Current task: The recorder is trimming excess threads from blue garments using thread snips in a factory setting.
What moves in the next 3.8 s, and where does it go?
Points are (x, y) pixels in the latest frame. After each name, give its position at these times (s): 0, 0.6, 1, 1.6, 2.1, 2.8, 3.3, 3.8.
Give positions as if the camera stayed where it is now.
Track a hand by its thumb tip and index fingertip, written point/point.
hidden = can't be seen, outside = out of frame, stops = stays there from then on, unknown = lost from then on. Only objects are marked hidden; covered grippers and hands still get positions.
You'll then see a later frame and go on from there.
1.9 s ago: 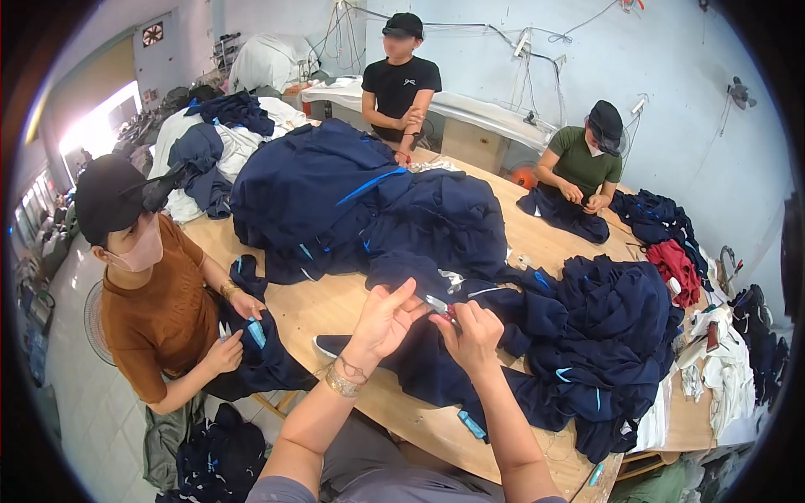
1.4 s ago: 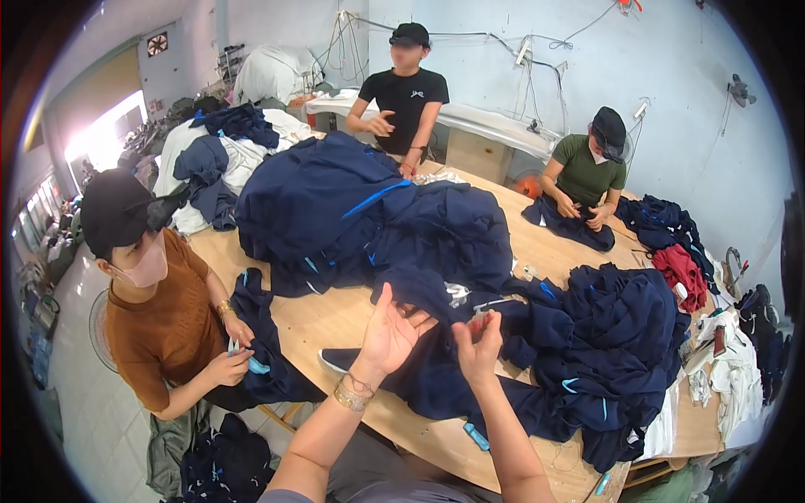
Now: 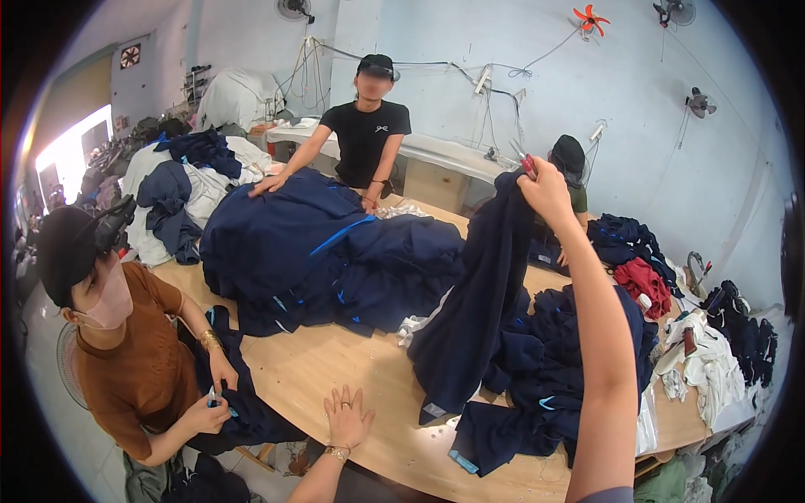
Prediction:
red-handled thread snips: (525, 161) (548, 132) (575, 109) (536, 111) (468, 191) (527, 337) (384, 448) (385, 467)
navy garment with white trim: (475, 302) (494, 284) (511, 300) (487, 289) (394, 324) (361, 168) stops
right hand: (527, 175)/(532, 170) (529, 157)/(541, 155) (550, 132)/(566, 134) (508, 135)/(535, 141) (441, 209)/(469, 213) (504, 343)/(508, 352) (376, 457)/(385, 455) (376, 469)/(378, 465)

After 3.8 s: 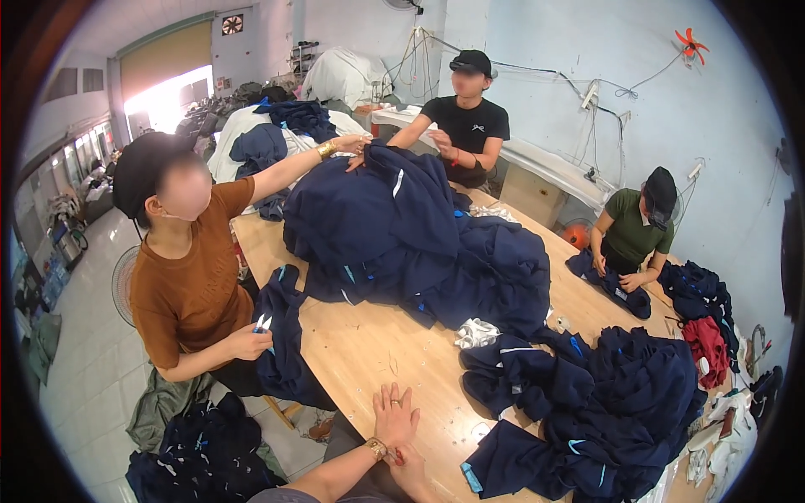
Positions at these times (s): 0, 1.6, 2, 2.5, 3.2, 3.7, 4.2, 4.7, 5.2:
red-handled thread snips: (396, 455) (455, 486) (453, 486) (452, 485) (453, 485) (457, 484) (505, 491) (503, 477) (634, 447)
left hand: (417, 410)/(407, 388) (422, 377)/(414, 351) (397, 379)/(393, 357) (391, 395)/(386, 371) (350, 429)/(343, 404) (251, 494)/outside (307, 443)/(315, 461) (341, 461)/(311, 453) (376, 467)/(362, 452)
right hand: (387, 454)/(390, 451) (449, 480)/(451, 481) (449, 482)/(450, 481) (450, 482)/(448, 481) (445, 482)/(445, 485) (449, 485)/(449, 484) (494, 479)/(494, 483) (511, 471)/(515, 480) (629, 447)/(630, 456)

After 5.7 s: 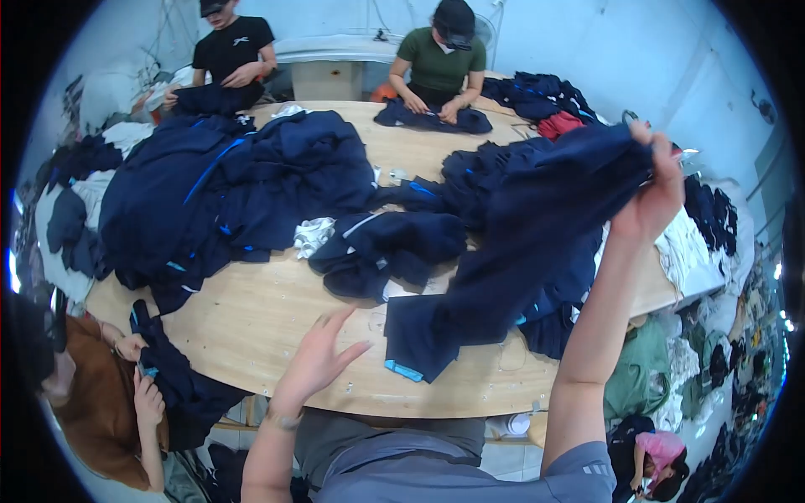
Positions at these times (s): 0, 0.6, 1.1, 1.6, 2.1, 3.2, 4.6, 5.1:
red-handled thread snips: (677, 151) (492, 54) (378, 366) (375, 357) (380, 349) (582, 142) (410, 348) (403, 351)
navy garment with white trim: (208, 101) (208, 101) (208, 101) (208, 101) (208, 101) (208, 101) (314, 270) (307, 313)
navy garment with light blue cuffs: (522, 239) (393, 284) (348, 307) (348, 306) (347, 304) (462, 256) (411, 269) (411, 269)
left hand: (367, 348)/(352, 307) (297, 322)/(299, 315) (327, 383)/(286, 356) (329, 379)/(319, 359) (326, 380)/(317, 365) (292, 381)/(278, 372) (279, 321)/(292, 304) (264, 354)/(268, 323)
right hand: (663, 162)/(659, 155) (438, 63)/(444, 67) (361, 373)/(379, 370) (372, 363)/(382, 360) (374, 359)/(383, 355) (577, 167)/(592, 148) (388, 351)/(407, 361) (386, 348)/(402, 356)

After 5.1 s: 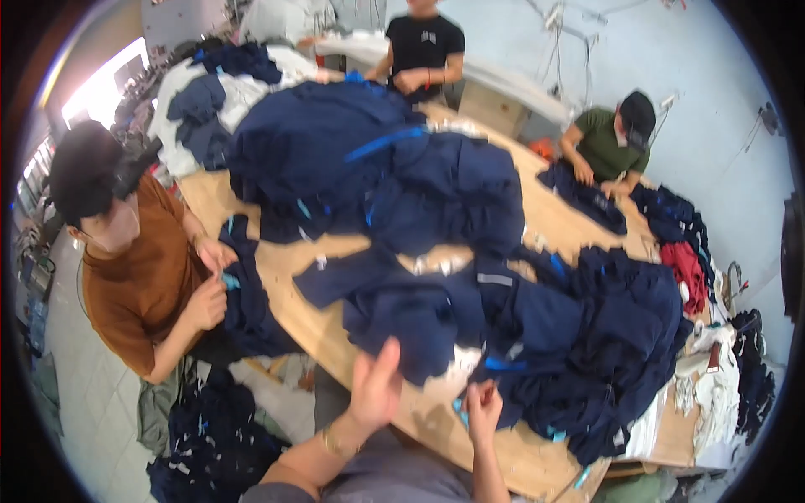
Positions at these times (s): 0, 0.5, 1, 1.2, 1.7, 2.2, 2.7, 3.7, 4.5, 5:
red-handled thread snips: (482, 395) (458, 377) (440, 372) (440, 373) (447, 366) (445, 405) (444, 374) (483, 362) (480, 377) (489, 302)
navy garment with white trim: (400, 314) (391, 325) (393, 321) (393, 323) (394, 320) (395, 319) (397, 317) (399, 323) (401, 332) (429, 288)
left hand: (388, 344)/(403, 318) (398, 343)/(415, 346) (399, 346)/(418, 349) (401, 349)/(420, 353) (378, 350)/(418, 348) (388, 348)/(422, 360) (406, 356)/(423, 360) (419, 369)/(411, 358) (345, 320)/(391, 309) (382, 240)/(454, 240)
right hand: (469, 386)/(478, 398) (446, 378)/(455, 388) (429, 379)/(451, 382) (429, 380)/(452, 383) (436, 376)/(455, 375) (426, 393)/(429, 384) (435, 378)/(453, 381) (459, 365)/(479, 370) (458, 370)/(480, 376) (473, 306)/(496, 298)

